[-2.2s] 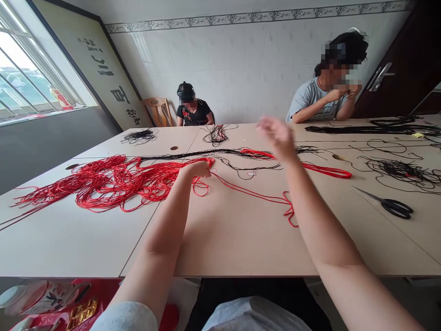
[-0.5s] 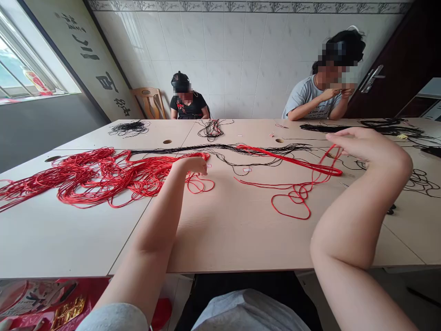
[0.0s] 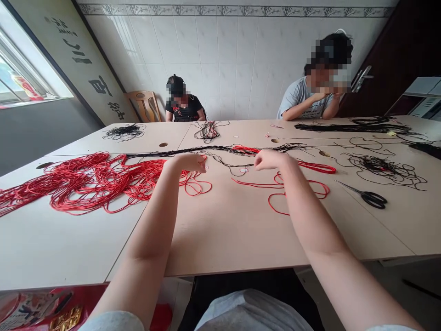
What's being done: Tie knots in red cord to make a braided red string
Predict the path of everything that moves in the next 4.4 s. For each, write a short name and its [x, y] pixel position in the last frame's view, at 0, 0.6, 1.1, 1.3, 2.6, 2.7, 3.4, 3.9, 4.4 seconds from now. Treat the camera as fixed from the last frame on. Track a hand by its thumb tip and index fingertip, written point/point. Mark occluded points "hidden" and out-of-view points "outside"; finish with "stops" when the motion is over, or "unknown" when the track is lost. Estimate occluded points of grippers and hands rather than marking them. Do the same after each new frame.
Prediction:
red cord strand: [296, 190] [296, 186] [295, 186] [295, 187] [261, 184] [261, 184] [259, 187] [258, 187] [254, 187]
right hand: [259, 170]/[258, 169] [238, 181]/[243, 180] [234, 180]/[238, 180] [234, 182]/[236, 181] [239, 142]/[238, 145] [239, 141]/[239, 145] [241, 134]/[234, 134] [238, 136]/[232, 135] [240, 131]/[237, 129]

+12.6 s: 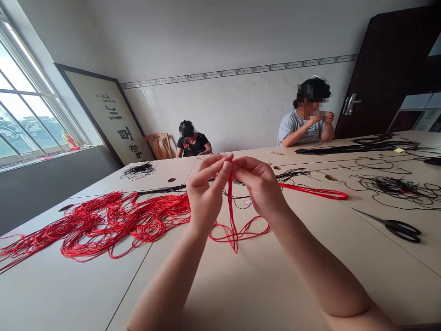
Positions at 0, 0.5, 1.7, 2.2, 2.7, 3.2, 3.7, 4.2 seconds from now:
red cord strand: [234, 230] [239, 228] [246, 224] [245, 226] [245, 226] [243, 225] [244, 228] [241, 233]
left hand: [231, 167]/[234, 158] [230, 171]/[226, 165] [236, 171]/[234, 164] [234, 170]/[226, 166] [236, 170]/[224, 166] [239, 172]/[229, 174] [249, 175]/[251, 172] [250, 180]/[251, 177]
right hand: [231, 167]/[227, 166] [231, 168]/[229, 173] [239, 162]/[235, 168] [237, 167]/[236, 170] [239, 164]/[238, 171] [236, 166]/[236, 175] [242, 157]/[241, 163] [248, 159]/[243, 163]

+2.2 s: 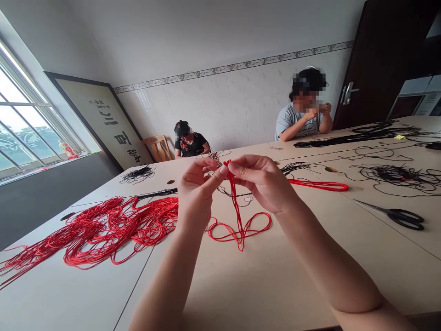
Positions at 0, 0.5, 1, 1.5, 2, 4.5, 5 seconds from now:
red cord strand: [240, 228] [240, 227] [237, 227] [241, 229] [237, 235] [260, 177] [250, 195]
left hand: [227, 170]/[218, 166] [229, 170]/[216, 166] [231, 172]/[221, 174] [243, 174]/[245, 170] [244, 179]/[245, 176] [169, 208]/[167, 210] unknown
right hand: [229, 167]/[228, 171] [231, 164]/[230, 171] [227, 166]/[228, 175] [235, 156]/[234, 163] [240, 158]/[235, 162] unknown

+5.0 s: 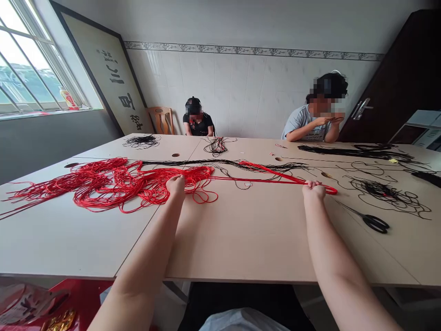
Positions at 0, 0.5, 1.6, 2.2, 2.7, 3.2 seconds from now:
right hand: [322, 170]/[318, 168] [319, 177]/[315, 175] [321, 181]/[317, 178] stops

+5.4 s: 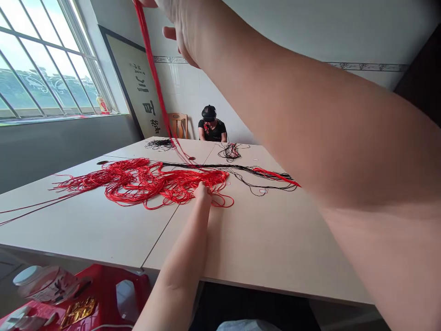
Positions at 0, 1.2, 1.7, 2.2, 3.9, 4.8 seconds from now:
red cord strand: [160, 97] [247, 90] [286, 220] [262, 198] [251, 203] [274, 190]
left hand: [200, 180]/[201, 181] [201, 177]/[202, 178] [214, 163]/[218, 164] [252, 149]/[254, 148] [247, 169]/[249, 169] [273, 154]/[271, 155]

